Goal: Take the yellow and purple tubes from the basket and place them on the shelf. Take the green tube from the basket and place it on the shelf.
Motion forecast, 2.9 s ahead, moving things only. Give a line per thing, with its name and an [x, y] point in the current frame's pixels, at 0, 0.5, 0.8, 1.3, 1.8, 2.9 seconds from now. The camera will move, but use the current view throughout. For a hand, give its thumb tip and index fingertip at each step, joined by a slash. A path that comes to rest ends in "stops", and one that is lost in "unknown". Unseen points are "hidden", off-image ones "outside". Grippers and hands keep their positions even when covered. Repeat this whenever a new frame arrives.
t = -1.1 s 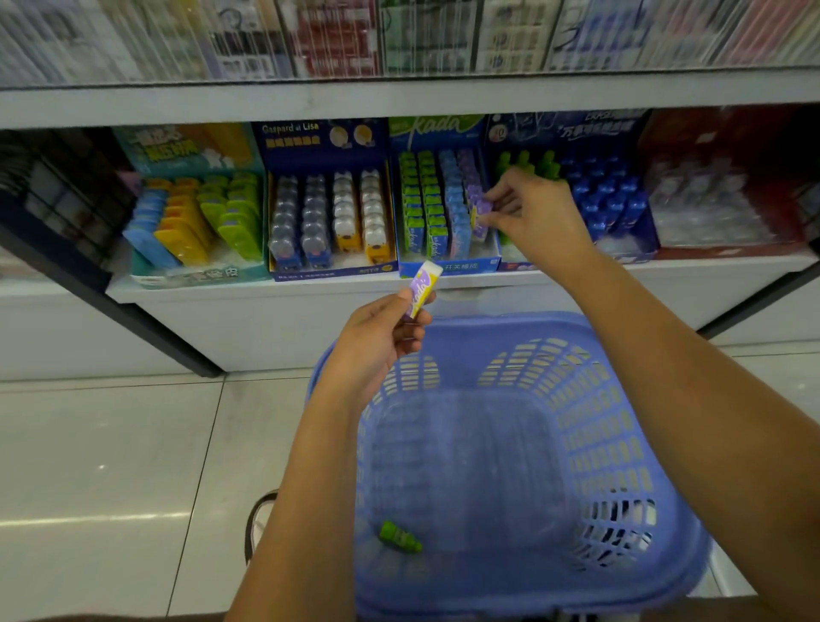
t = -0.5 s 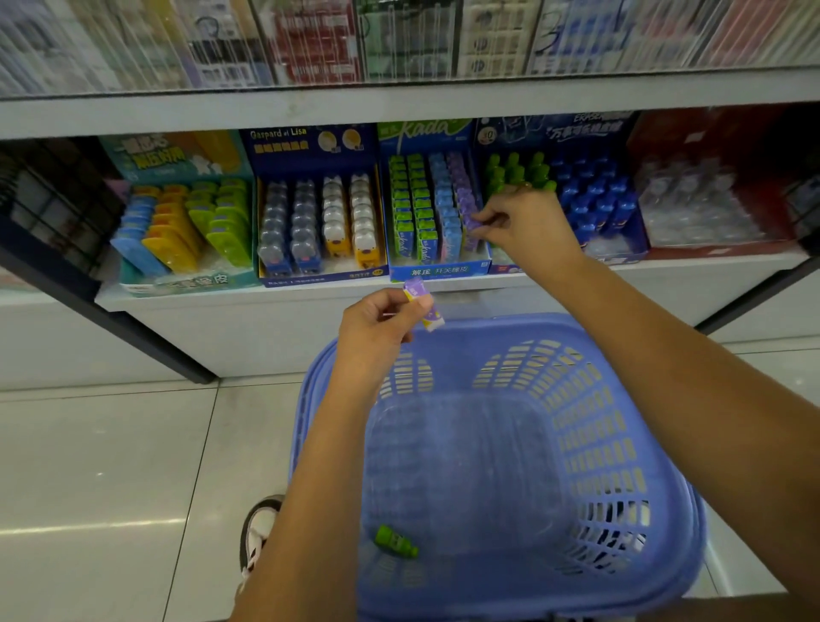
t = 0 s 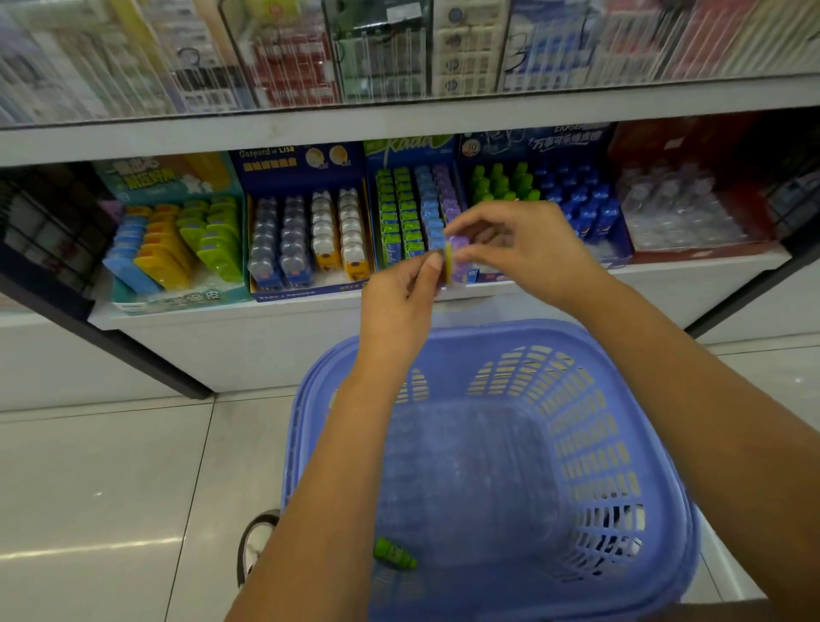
green bottle-shaped tube: [395, 555] [395, 555] [395, 555] [395, 555] [434, 516] [541, 215]
left hand: [433, 257]/[450, 261] [433, 287]/[427, 236] [434, 288]/[430, 239] [403, 521]/[401, 517] [418, 529]/[403, 511] [466, 278]/[449, 217]
right hand: [454, 253]/[447, 231] [466, 239]/[468, 227] [461, 251]/[466, 239] [495, 482]/[497, 477] [477, 474]/[479, 473] [539, 215]/[544, 199]

